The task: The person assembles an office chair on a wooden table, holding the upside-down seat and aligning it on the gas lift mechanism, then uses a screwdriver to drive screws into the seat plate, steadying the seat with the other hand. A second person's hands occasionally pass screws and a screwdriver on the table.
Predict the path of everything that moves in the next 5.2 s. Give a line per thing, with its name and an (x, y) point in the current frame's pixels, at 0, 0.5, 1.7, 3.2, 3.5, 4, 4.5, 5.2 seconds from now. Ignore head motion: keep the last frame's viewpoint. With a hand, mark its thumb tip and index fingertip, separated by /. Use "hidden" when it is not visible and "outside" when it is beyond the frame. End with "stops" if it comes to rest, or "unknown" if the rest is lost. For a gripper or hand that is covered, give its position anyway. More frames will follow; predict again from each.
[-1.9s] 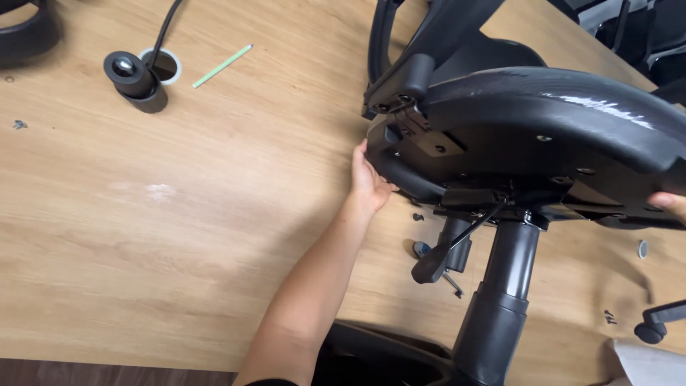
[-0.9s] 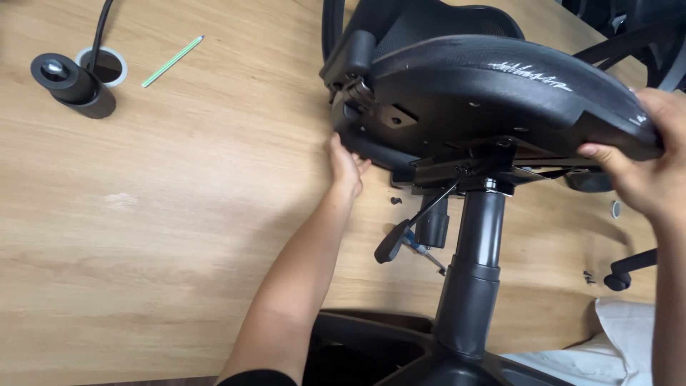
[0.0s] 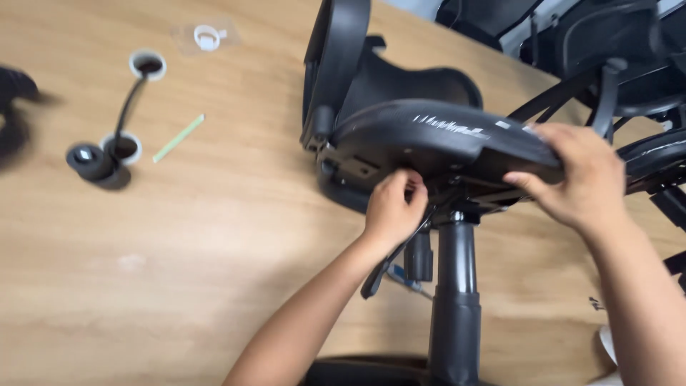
black chair seat with armrests: (434, 150) (513, 174) (565, 159) (549, 154) (552, 152) (571, 149) (554, 144) (558, 144)
left hand: (422, 183)/(415, 177) (537, 181)/(558, 122) (577, 161)/(576, 95) (565, 156)/(568, 91) (567, 156)/(567, 93) (562, 152)/(568, 95) (564, 153)/(567, 94) (555, 155)/(567, 95)
right hand: (508, 177)/(536, 132) (520, 183)/(544, 125) (606, 147)/(622, 105) (590, 138)/(608, 101) (593, 135)/(614, 99) (661, 145)/(673, 123) (539, 172)/(539, 168) (507, 171)/(502, 165)

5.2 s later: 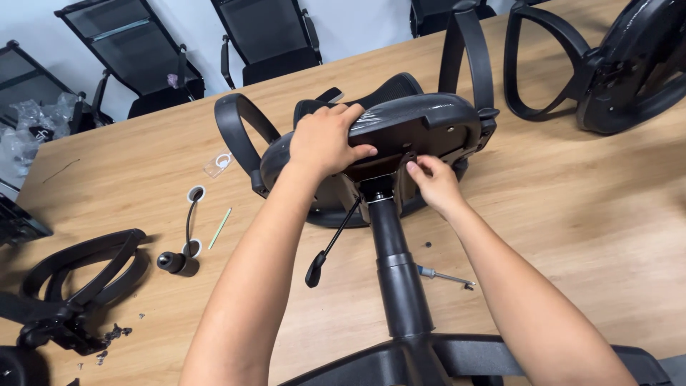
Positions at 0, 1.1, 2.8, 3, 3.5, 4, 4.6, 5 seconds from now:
black chair seat with armrests: (375, 145) (372, 148) (329, 162) (351, 156) (349, 159) (355, 158) stops
left hand: (374, 153)/(359, 113) (370, 152)/(356, 113) (310, 160)/(293, 116) (311, 165)/(288, 122) stops
right hand: (409, 166)/(410, 162) (451, 167)/(469, 167) unknown

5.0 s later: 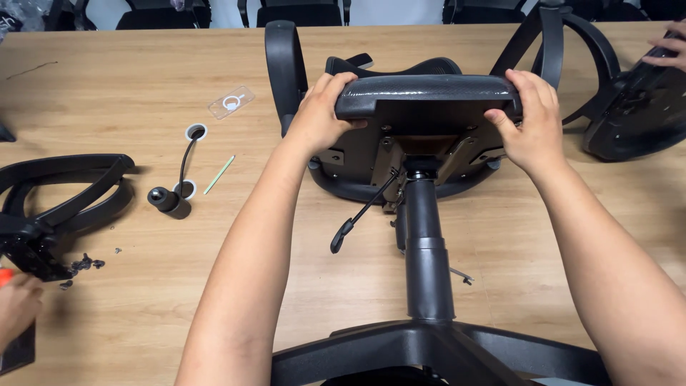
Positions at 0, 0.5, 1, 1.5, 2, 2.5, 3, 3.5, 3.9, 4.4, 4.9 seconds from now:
black chair seat with armrests: (418, 129) (407, 124) (398, 130) (398, 127) (429, 18) (422, 32) (382, 119) (385, 125) (406, 123) (402, 122) (410, 121)
left hand: (364, 127)/(357, 77) (362, 128)/(349, 74) (310, 194)/(294, 178) (322, 161)/(316, 156) outside unknown
right hand: (486, 114)/(510, 74) (427, 120)/(433, 43) (406, 124)/(415, 74) (435, 132)/(439, 89) (529, 41)/(532, 8) (482, 110)/(488, 97) (465, 169)/(457, 161) (462, 180)/(460, 176) (475, 174)/(483, 171) (484, 110)/(504, 59) (514, 117)/(522, 68)

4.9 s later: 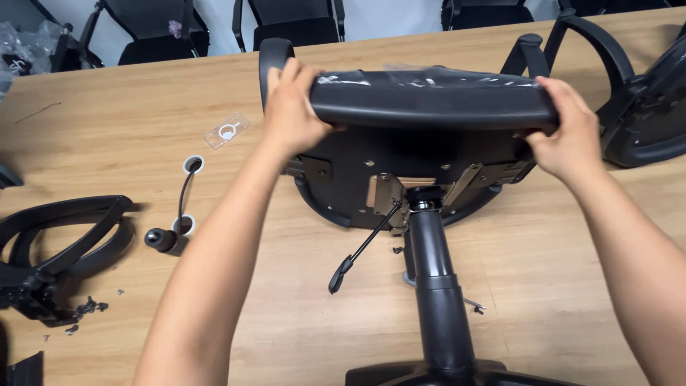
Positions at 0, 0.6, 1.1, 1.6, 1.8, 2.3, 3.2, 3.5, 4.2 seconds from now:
black chair seat with armrests: (418, 139) (447, 135) (442, 143) (436, 141) (442, 139) (437, 141) (433, 147) (431, 156) (425, 161)
left hand: (342, 129)/(323, 74) (357, 132)/(331, 75) (335, 143)/(321, 97) (332, 149)/(317, 103) (332, 149)/(319, 103) (331, 149)/(324, 105) (322, 157)/(317, 113) (319, 168)/(318, 126) (314, 175)/(302, 127)
right hand: (529, 129)/(535, 78) (575, 116)/(597, 72) (565, 124)/(588, 79) (557, 122)/(579, 75) (563, 120)/(595, 72) (556, 129)/(586, 87) (548, 136)/(567, 96) (539, 147)/(557, 106) (526, 164)/(548, 108)

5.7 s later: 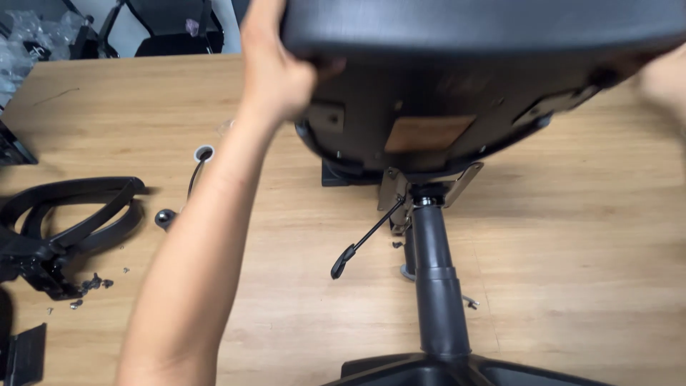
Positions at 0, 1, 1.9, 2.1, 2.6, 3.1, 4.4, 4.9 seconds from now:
black chair seat with armrests: (456, 75) (436, 138) (430, 128) (431, 130) (429, 134) (441, 130) (447, 121) (463, 119)
left hand: (340, 57)/(317, 11) (348, 130)/(333, 73) (434, 131)/(467, 43) (439, 126)/(466, 55) (444, 132)/(467, 64) (427, 133)/(461, 61) (424, 109)/(465, 51) (424, 107)/(475, 51)
right hand: (597, 61)/(639, 4) (535, 128)/(561, 74) (522, 116)/(549, 74) (524, 124)/(553, 74) (514, 133)/(531, 104) (468, 162)/(480, 140) (454, 245)/(454, 231) (436, 252)/(428, 251)

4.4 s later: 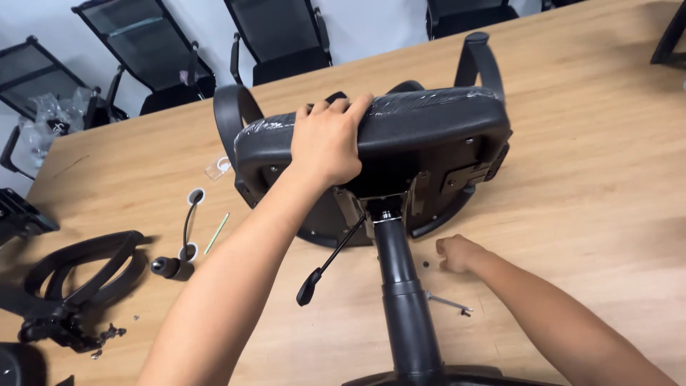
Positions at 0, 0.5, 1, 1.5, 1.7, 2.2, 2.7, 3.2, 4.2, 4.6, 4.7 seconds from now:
small black screw: (426, 264) (418, 268) (430, 244) hidden hidden hidden hidden hidden hidden hidden hidden
left hand: (346, 154)/(368, 98) (341, 154)/(371, 99) (337, 163)/(364, 103) (351, 160)/(378, 101) (353, 160)/(379, 99) (344, 160)/(371, 105) (348, 163)/(375, 108) (346, 161)/(373, 108) (345, 168)/(368, 115) stops
right hand: (439, 265)/(439, 250) (427, 275)/(420, 275) (425, 249)/(424, 247) (419, 192)/(423, 187) (416, 194)/(420, 188) (424, 194)/(427, 188) (419, 193)/(424, 184) (417, 187)/(423, 180) (415, 196)/(417, 189) (424, 197)/(423, 189) (428, 198)/(426, 188)

